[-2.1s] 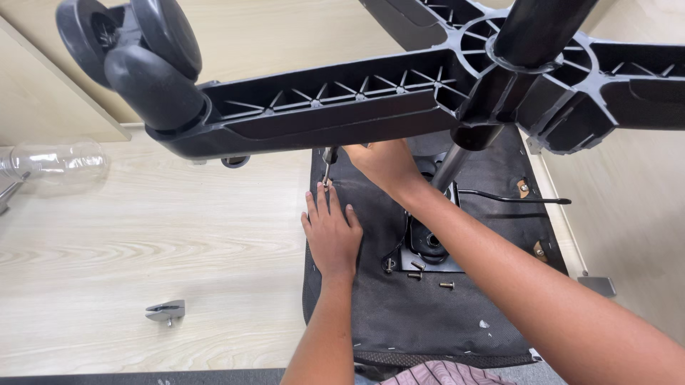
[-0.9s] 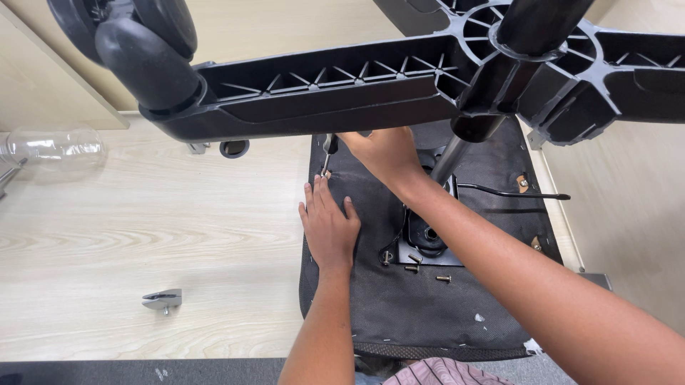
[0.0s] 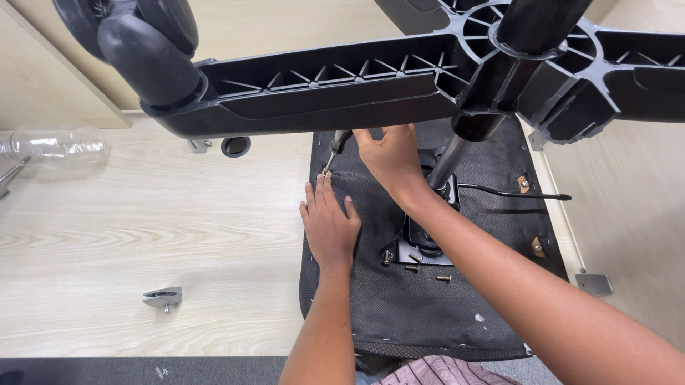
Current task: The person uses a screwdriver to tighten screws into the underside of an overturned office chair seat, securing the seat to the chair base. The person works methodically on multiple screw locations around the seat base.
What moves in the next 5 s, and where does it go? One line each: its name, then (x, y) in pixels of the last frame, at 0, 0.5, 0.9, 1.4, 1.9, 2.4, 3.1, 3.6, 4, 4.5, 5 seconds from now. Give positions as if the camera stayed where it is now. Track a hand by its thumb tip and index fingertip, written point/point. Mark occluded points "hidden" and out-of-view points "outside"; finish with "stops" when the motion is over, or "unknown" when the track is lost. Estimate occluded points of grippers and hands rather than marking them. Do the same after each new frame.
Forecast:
right hand: (352, 120)/(351, 127) (346, 126)/(353, 135) (336, 127)/(344, 136) (347, 116)/(354, 130) (348, 115)/(356, 127) (344, 118)/(351, 124) (362, 115)/(363, 126) (340, 120)/(347, 136) (340, 119)/(347, 140) (325, 123)/(333, 127) (341, 115)/(350, 134)

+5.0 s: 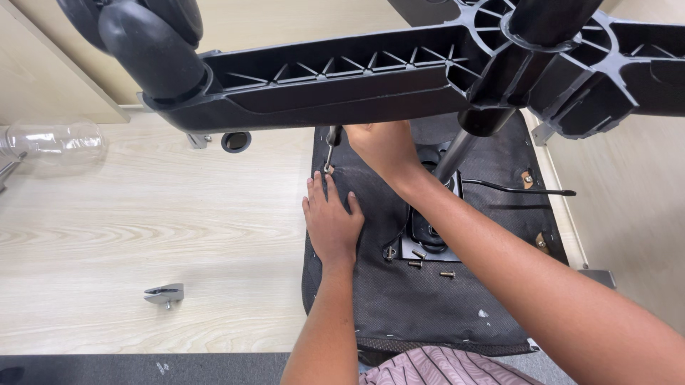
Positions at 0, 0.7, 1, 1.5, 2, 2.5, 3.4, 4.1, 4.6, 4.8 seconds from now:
right hand: (343, 112)/(352, 131) (336, 118)/(346, 128) (341, 111)/(349, 128) (346, 114)/(349, 130) (333, 118)/(344, 131) (337, 115)/(345, 127) (344, 112)/(348, 118) (359, 108)/(360, 114) (348, 114)/(352, 113) (359, 108)/(361, 118)

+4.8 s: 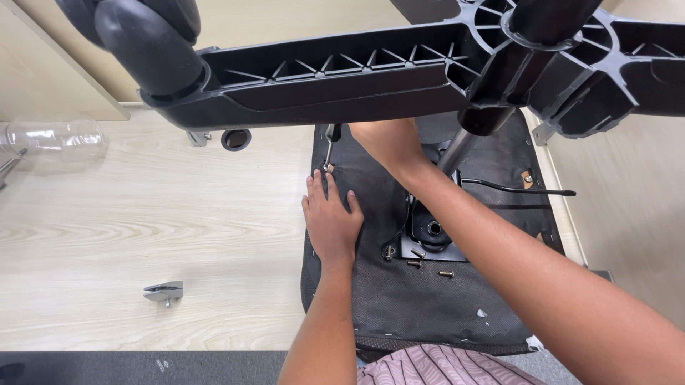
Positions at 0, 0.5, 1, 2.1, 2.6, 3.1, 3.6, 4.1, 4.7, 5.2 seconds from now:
right hand: (358, 106)/(361, 116) (352, 109)/(357, 122) (330, 117)/(339, 121) (348, 109)/(355, 112) (353, 109)/(358, 112) (350, 116)/(355, 132) (338, 115)/(344, 119) (344, 110)/(347, 120) (352, 109)/(357, 126) (347, 113)/(350, 126)

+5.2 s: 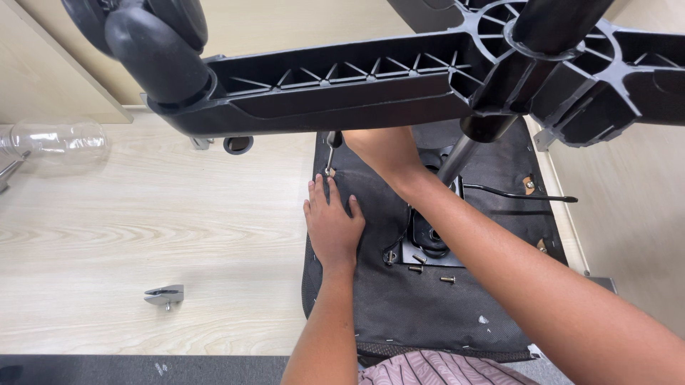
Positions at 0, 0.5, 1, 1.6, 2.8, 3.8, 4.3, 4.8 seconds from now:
black-handled screwdriver: (334, 141) (333, 141) (338, 143) (341, 140) (410, 186) (414, 210) stops
left hand: (349, 198)/(328, 180) (348, 199)/(327, 182) (349, 198)/(328, 181) (348, 200)/(328, 176) (342, 171)/(320, 164) (336, 172)/(322, 176) (330, 175)/(327, 173) (331, 175)/(330, 174)
right hand: (350, 118)/(353, 131) (351, 119)/(354, 130) (353, 121)/(358, 132) (366, 117)/(369, 136) (409, 121)/(399, 125) (392, 158)/(378, 165) stops

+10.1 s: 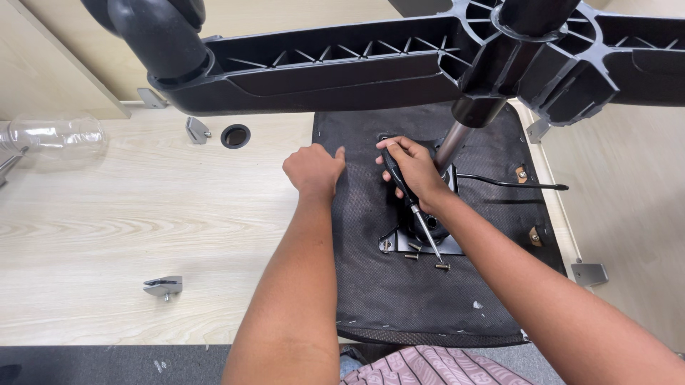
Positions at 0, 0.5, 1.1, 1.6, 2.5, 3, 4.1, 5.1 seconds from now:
left hand: (339, 152)/(322, 178) (331, 146)/(319, 178) (337, 154)/(319, 181) (324, 150)/(321, 175) (326, 143)/(319, 171) (329, 147)/(319, 174) (326, 153)/(320, 173) (318, 152)/(323, 168)

